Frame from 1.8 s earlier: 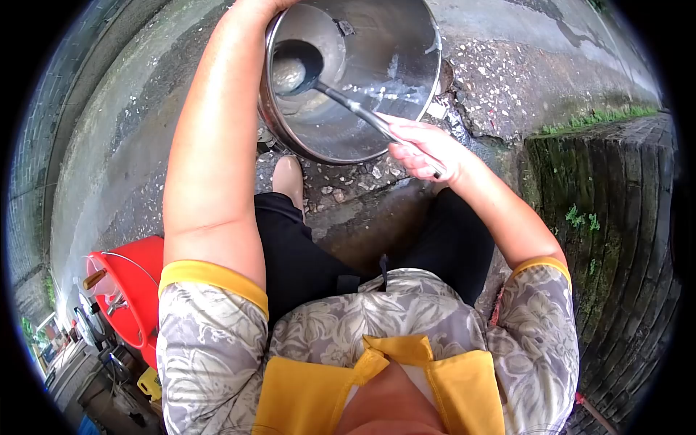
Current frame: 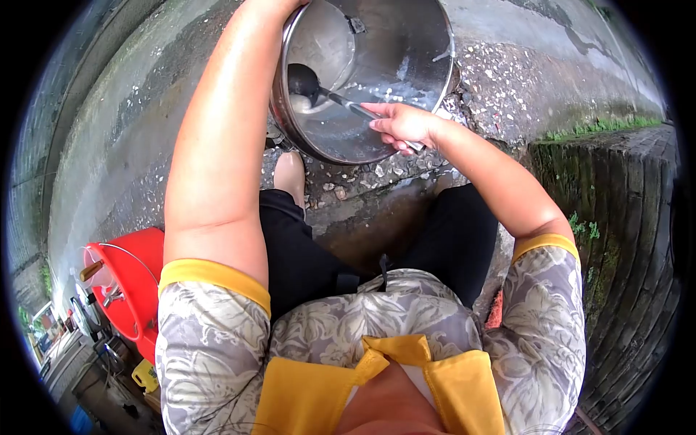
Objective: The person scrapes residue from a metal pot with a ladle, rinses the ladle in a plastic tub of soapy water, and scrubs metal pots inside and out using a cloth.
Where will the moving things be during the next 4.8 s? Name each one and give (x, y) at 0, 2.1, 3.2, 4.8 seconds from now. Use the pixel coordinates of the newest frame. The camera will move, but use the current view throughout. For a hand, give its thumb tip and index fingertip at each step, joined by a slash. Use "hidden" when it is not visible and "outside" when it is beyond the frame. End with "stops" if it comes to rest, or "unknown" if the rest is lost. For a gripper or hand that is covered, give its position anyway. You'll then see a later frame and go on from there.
large steel pot with latches: hidden (366, 75) (339, 59) hidden
long-handled metal ladle: hidden (349, 96) (494, 91) hidden

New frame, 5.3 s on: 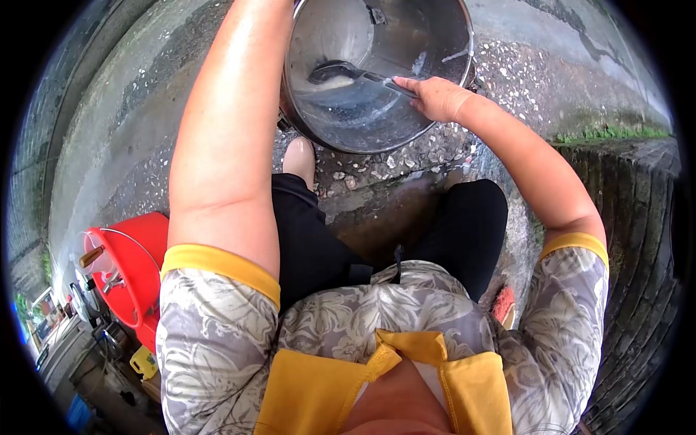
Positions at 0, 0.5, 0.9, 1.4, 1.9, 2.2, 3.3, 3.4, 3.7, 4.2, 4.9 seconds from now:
large steel pot with latches: hidden hidden (362, 40) (361, 13) (427, 39) (397, 41) (319, 408) (292, 419) (251, 422) (244, 423) (251, 418)
long-handled metal ladle: hidden hidden (548, 99) (504, 113) (516, 161) (524, 226) outside outside outside outside outside

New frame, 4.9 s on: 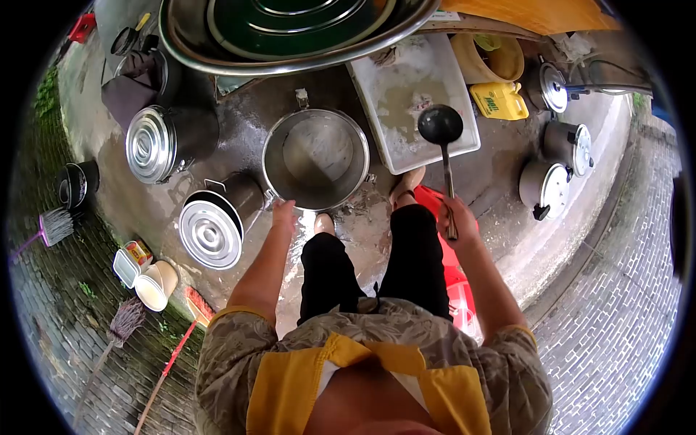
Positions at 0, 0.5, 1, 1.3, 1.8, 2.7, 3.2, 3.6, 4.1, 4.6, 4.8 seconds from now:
large steel pot with latches: (315, 159) (317, 158) (316, 158) (320, 154) (314, 148) (321, 152) (316, 142) (307, 123) (318, 130) (320, 138) (324, 145)
long-handled metal ladle: (446, 165) (432, 127) (416, 138) (407, 123) (427, 104) (446, 153) (420, 148) (437, 125) (408, 104) (433, 147) (431, 145)
left hand: (294, 202)/(281, 198) (351, 212)/(345, 208) (367, 172)/(354, 171) (368, 141)/(358, 147) (363, 116)/(339, 108) (371, 155)/(354, 158) (368, 127)/(354, 135) (346, 89)/(347, 87) (366, 138)/(348, 142) (357, 168)/(336, 176) (373, 149)/(356, 161)
right hand: (446, 195)/(445, 198) (434, 134)/(438, 136) (421, 150)/(424, 149) (420, 136)/(423, 140) (453, 123)/(446, 119) (455, 159)/(456, 159) (431, 160)/(433, 159) (456, 142)/(452, 139) (442, 134)/(437, 114) (443, 159)/(441, 156) (444, 156)/(444, 154)

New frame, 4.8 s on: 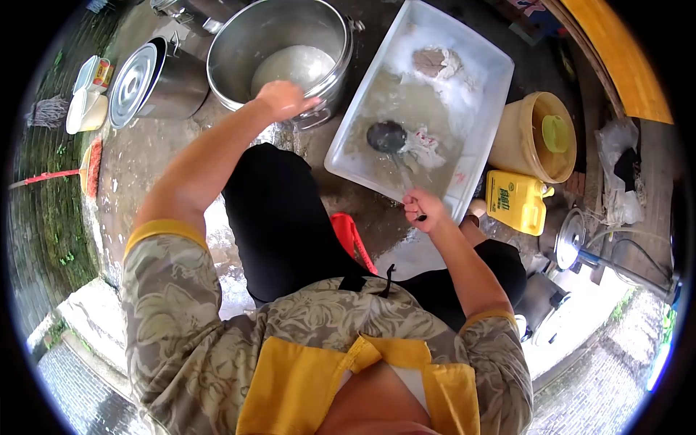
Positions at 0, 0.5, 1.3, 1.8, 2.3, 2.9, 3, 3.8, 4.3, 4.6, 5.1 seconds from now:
large steel pot with latches: (280, 59) (293, 45) (289, 49) (289, 47) (284, 48) (285, 48) (288, 46) (283, 49) (290, 47) (289, 47) (296, 47)
long-handled metal ladle: (400, 167) (431, 55) (255, 9) (409, 146) (396, 139) (255, 33) (237, 33) (221, 22) (385, 60) (398, 166) (391, 147)
left hand: (322, 94)/(293, 100) (367, 28)/(360, 26) (194, 45)/(195, 47) (213, 54)/(208, 54) (213, 49)/(210, 54) (214, 45)/(214, 48) (213, 45)/(214, 49) (219, 45)/(217, 48) (194, 61)/(207, 62) (202, 53)/(213, 51) (219, 60)/(216, 55)
right hand: (407, 193)/(409, 192) (448, 113)/(441, 99) (301, 61)/(307, 35) (412, 187)/(418, 181) (419, 183)/(408, 175) (301, 52)/(290, 56) (272, 46)/(268, 50) (248, 43)/(253, 38) (384, 137)/(387, 125) (403, 197)/(405, 192) (415, 190)/(404, 184)

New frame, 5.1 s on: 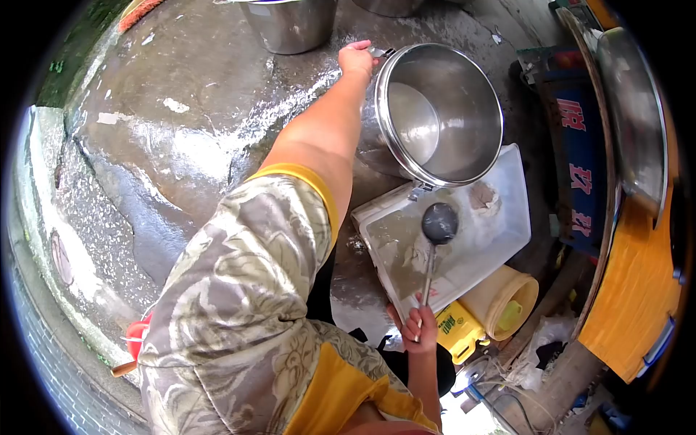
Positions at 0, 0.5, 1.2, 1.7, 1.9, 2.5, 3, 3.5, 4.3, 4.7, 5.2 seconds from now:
large steel pot with latches: (433, 115) (434, 116) (435, 118) (443, 118) (441, 115) (437, 126) (433, 118) (434, 118) (430, 124) (433, 121) (439, 132)
long-handled metal ladle: (431, 263) (485, 154) (473, 107) (453, 142) (453, 149) (467, 147) (465, 111) (464, 95) (415, 271) (434, 287) (482, 280)
left hand: (370, 51)/(372, 43) (375, 43)/(371, 44) (416, 53)/(420, 42) (397, 96)/(382, 64) (400, 91)/(386, 55) (403, 73)/(406, 44) (379, 41)/(380, 39) (380, 39)/(378, 36) (421, 190)/(411, 185) (425, 197)/(416, 201) (447, 181)/(444, 171)
right hand: (425, 306)/(419, 295) (503, 248)/(483, 223) (491, 167)/(474, 150) (468, 207)/(456, 191) (463, 222)/(453, 204) (476, 216)/(462, 197) (466, 171)/(457, 157) (457, 149)/(459, 136) (406, 296)/(407, 292) (423, 318)/(419, 308) (466, 309)/(462, 303)

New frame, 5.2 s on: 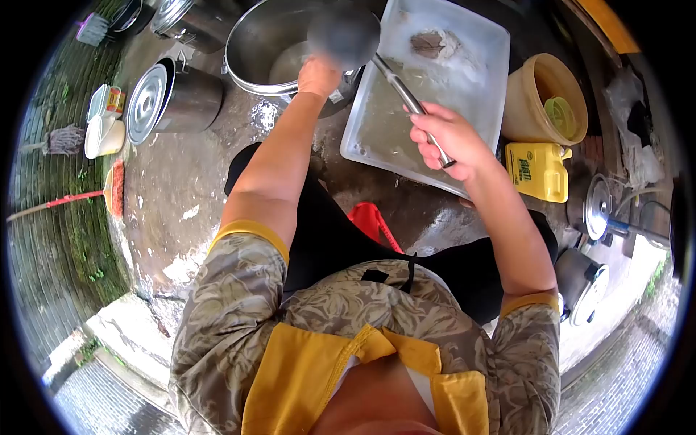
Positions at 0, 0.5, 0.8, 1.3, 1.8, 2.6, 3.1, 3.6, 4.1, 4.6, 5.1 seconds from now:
large steel pot with latches: (291, 52) (293, 49) (293, 45) (290, 46) (292, 45) (259, 61) (204, 109) (196, 118) (196, 121) (193, 124) (210, 129)
long-handled metal ladle: (393, 80) (430, 75) (432, 79) (406, 41) (449, 96) hidden hidden hidden hidden hidden hidden
left hand: (334, 64)/(328, 62) (342, 68)/(324, 68) (344, 66)/(327, 65) (346, 63)/(317, 39) (349, 65)/(328, 60) (268, 125)/(262, 116) (247, 121)/(245, 107) (285, 86)/(299, 80) (244, 126)/(233, 115) (201, 92)/(222, 83) (198, 148)/(189, 148)
right hand: (415, 116)/(413, 117) (444, 110)/(437, 107) (443, 111)/(441, 110) (430, 76)/(418, 72) (442, 105)/(439, 108) (304, 16)/outside (225, 68)/(202, 56) (212, 78)/(191, 68) (205, 81)/(184, 74) (192, 89)/(181, 76) (261, 56)/(273, 54)

